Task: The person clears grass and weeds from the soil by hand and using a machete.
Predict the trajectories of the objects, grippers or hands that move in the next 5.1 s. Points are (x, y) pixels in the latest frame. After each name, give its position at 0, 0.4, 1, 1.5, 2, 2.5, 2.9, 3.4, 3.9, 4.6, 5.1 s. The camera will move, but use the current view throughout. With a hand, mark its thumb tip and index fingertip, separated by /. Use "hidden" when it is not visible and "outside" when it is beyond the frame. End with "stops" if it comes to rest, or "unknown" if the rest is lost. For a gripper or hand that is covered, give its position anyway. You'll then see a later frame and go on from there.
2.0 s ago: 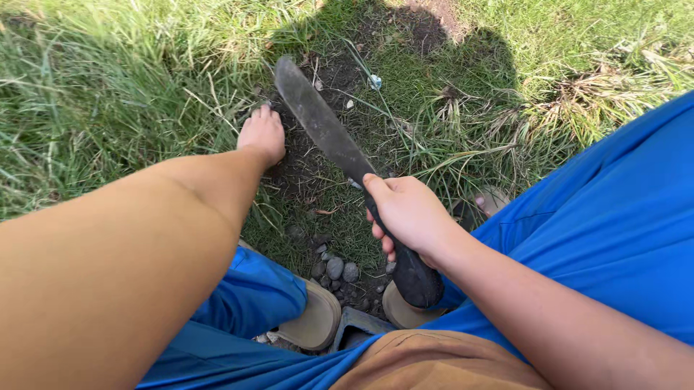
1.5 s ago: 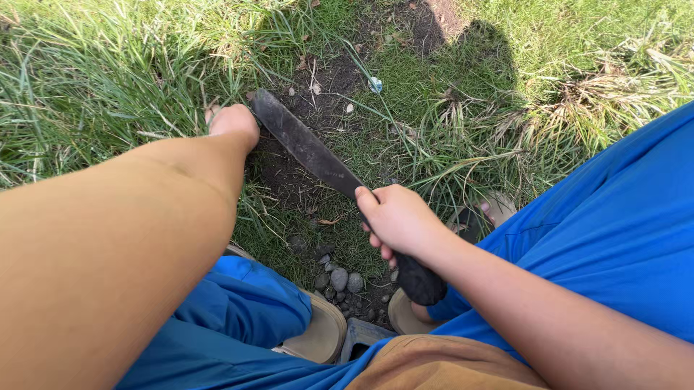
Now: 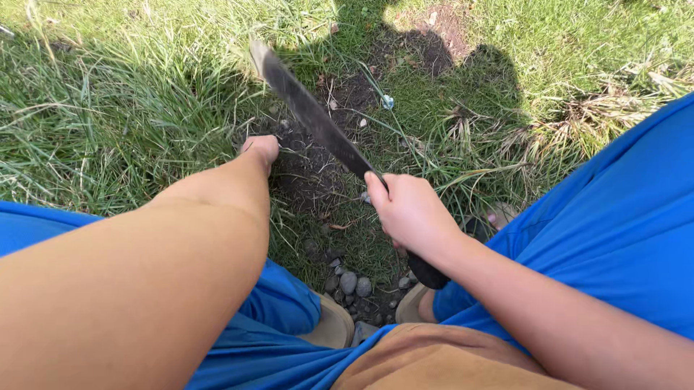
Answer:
machete with black handle: (356, 163) (359, 193) (386, 160) (390, 171) (352, 200) (360, 202) (361, 198) (361, 206) (338, 222) (352, 217) (347, 216)
bunch of long green grass: (243, 135) (230, 154) (279, 176) (241, 149) (209, 152) (181, 148) (199, 162) (199, 145) hidden hidden hidden
left hand: (273, 155)/(267, 156) (259, 167)/(254, 172) (337, 174)/(320, 173) (275, 174)/(262, 160) (259, 182)/(245, 169) (224, 164)/(210, 143) (254, 161)/(222, 161) (225, 170)/(227, 170) unknown
right hand: (370, 179)/(376, 209) (371, 199)/(383, 230) (396, 165)/(402, 208) (398, 172)/(407, 212) (360, 190)/(369, 235) (367, 195)/(377, 238) (372, 185)/(376, 229) (370, 193)/(383, 237) (347, 215)/(368, 257) (362, 210)/(386, 248) (353, 216)/(377, 258)

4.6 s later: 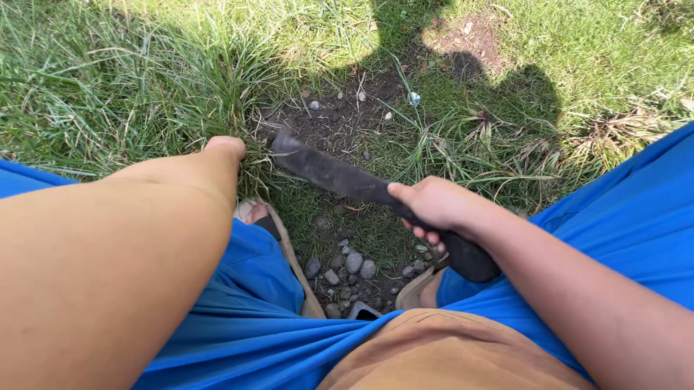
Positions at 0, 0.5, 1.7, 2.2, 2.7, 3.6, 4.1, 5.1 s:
machete with black handle: (380, 193) (375, 190) (358, 205) (364, 207) (365, 206) (379, 172) (382, 175) (361, 209)
right hand: (391, 187)/(410, 227) (381, 190)/(401, 236) (365, 200)/(372, 235) (356, 208)/(367, 238) (366, 240)/(373, 246) (402, 228)/(407, 216) (400, 231)/(405, 221) (383, 261)/(390, 254)

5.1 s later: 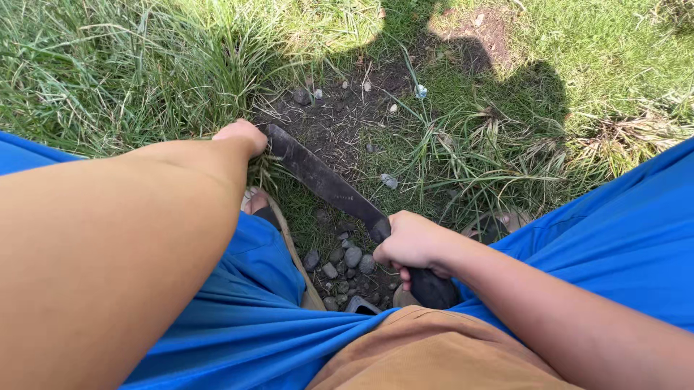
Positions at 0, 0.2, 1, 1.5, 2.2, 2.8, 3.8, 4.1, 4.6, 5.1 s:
machete with black handle: (358, 208) (359, 209) (365, 194) (362, 192) (371, 156) (358, 208) (396, 130) (359, 206) (359, 214) (357, 209)
bunch of long green grass: (236, 110) (234, 101) (230, 113) (230, 123) (227, 117) (241, 104) (236, 115) (234, 111) (234, 104) (244, 105)
left hand: (255, 135)/(240, 129) (260, 132)/(255, 123) (248, 139)/(242, 142) (243, 148)/(242, 152) (240, 141)/(236, 145) (274, 143)/(269, 131) (257, 145)/(245, 137) (251, 138)/(243, 138) (255, 132)/(247, 129) (268, 138)/(259, 129)
right hand: (378, 261)/(386, 254) (378, 262)/(387, 256) (382, 241)/(386, 230) (381, 239)/(389, 230) (372, 221)/(384, 220) (354, 229)/(376, 251) (406, 155)/(401, 187) (366, 219)/(381, 242) (365, 230)/(370, 242) (367, 205)/(370, 238)

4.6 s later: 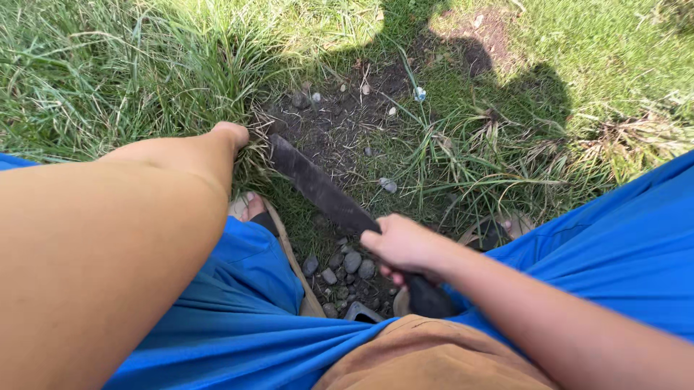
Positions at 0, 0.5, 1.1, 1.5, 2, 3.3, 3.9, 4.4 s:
machete with black handle: (358, 222) (355, 217) (345, 210) (344, 205) (353, 206) (389, 189) (378, 167) (392, 187)
bunch of long green grass: (232, 110) (242, 112) (250, 127) (257, 124) (266, 139) (252, 125) (253, 131) (284, 140)
left hand: (253, 138)/(246, 135) (266, 144)/(257, 135) (273, 147)/(268, 148) (276, 145)/(274, 149) (283, 146)/(279, 161) (269, 148)/(260, 148) (270, 147)/(261, 149) (306, 153)/(292, 148)
right hand: (364, 238)/(369, 250) (366, 213)/(369, 246) (349, 202)/(347, 238) (346, 203)/(348, 236) (358, 196)/(358, 232) (402, 189)/(394, 218) (390, 165)/(385, 201) (404, 183)/(396, 217)

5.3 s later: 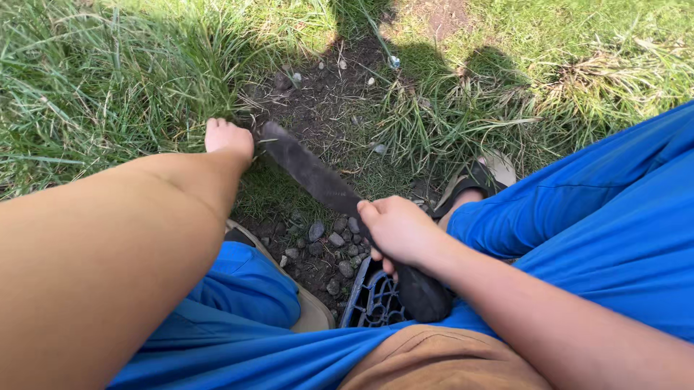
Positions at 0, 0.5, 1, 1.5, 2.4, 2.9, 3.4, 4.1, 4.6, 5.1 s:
machete with black handle: (351, 206) (333, 215) (327, 209) (326, 212) (357, 185) (351, 196) (380, 128) (327, 203) (355, 150) (350, 163)
bunch of long green grass: (219, 110) (218, 116) (217, 118) (222, 119) (228, 123) (228, 101) (220, 101) (219, 110) (217, 108) (211, 104)
left hand: (241, 144)/(238, 142) (242, 141)/(237, 140) (243, 139)/(238, 138) (245, 139)/(241, 140) (275, 153)/(277, 125) (251, 133)/(243, 124) (240, 122)/(234, 124) (233, 128)/(231, 135) (240, 130)/(234, 133) (235, 122)/(227, 117)
right hand: (359, 204)/(363, 234) (338, 225)/(343, 244) (331, 213)/(336, 241) (331, 216)/(335, 243) (361, 179)/(372, 214) (352, 207)/(350, 228) (361, 180)/(371, 169) (338, 241)/(341, 231) (356, 204)/(359, 193) (347, 222)/(354, 215)

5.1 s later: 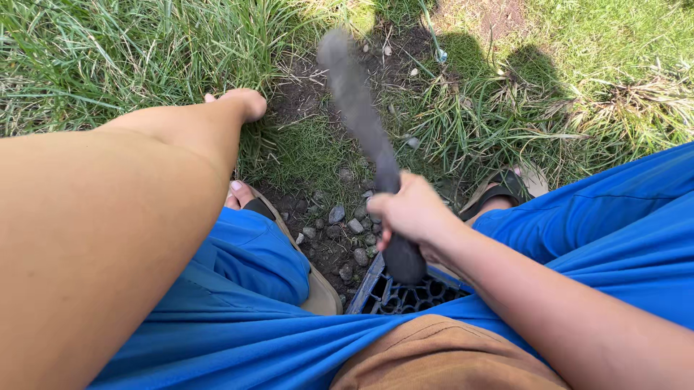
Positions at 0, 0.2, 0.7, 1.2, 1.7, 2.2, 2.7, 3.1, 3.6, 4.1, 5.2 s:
machete with black handle: (377, 152) (367, 175) (360, 175) (360, 175) (364, 164) (401, 116) (461, 95) (409, 158) (459, 147) (368, 165) (364, 167)
bunch of long green grass: (243, 80) (239, 75) (234, 84) (236, 90) (246, 81) (297, 95) (428, 78) (451, 93) stops
left hand: (258, 103)/(248, 99) (99, 171)/(156, 155) (163, 312)/(117, 204) (268, 160)/(206, 218) (269, 110)/(266, 113) (319, 126)/(313, 124) (395, 107)/(386, 97) (276, 133)/(265, 114) (248, 144)/(238, 122) (302, 143)/(296, 125) (270, 128)/(262, 106)
right hand: (370, 210)/(376, 204) (369, 216)/(374, 210) (363, 219)/(368, 211) (358, 213)/(365, 205) (368, 202)/(372, 196) (392, 156)/(399, 151) (439, 145)/(451, 141) (400, 190)/(406, 185) (434, 161)/(440, 161) (358, 197)/(362, 191) (360, 203)/(362, 194)

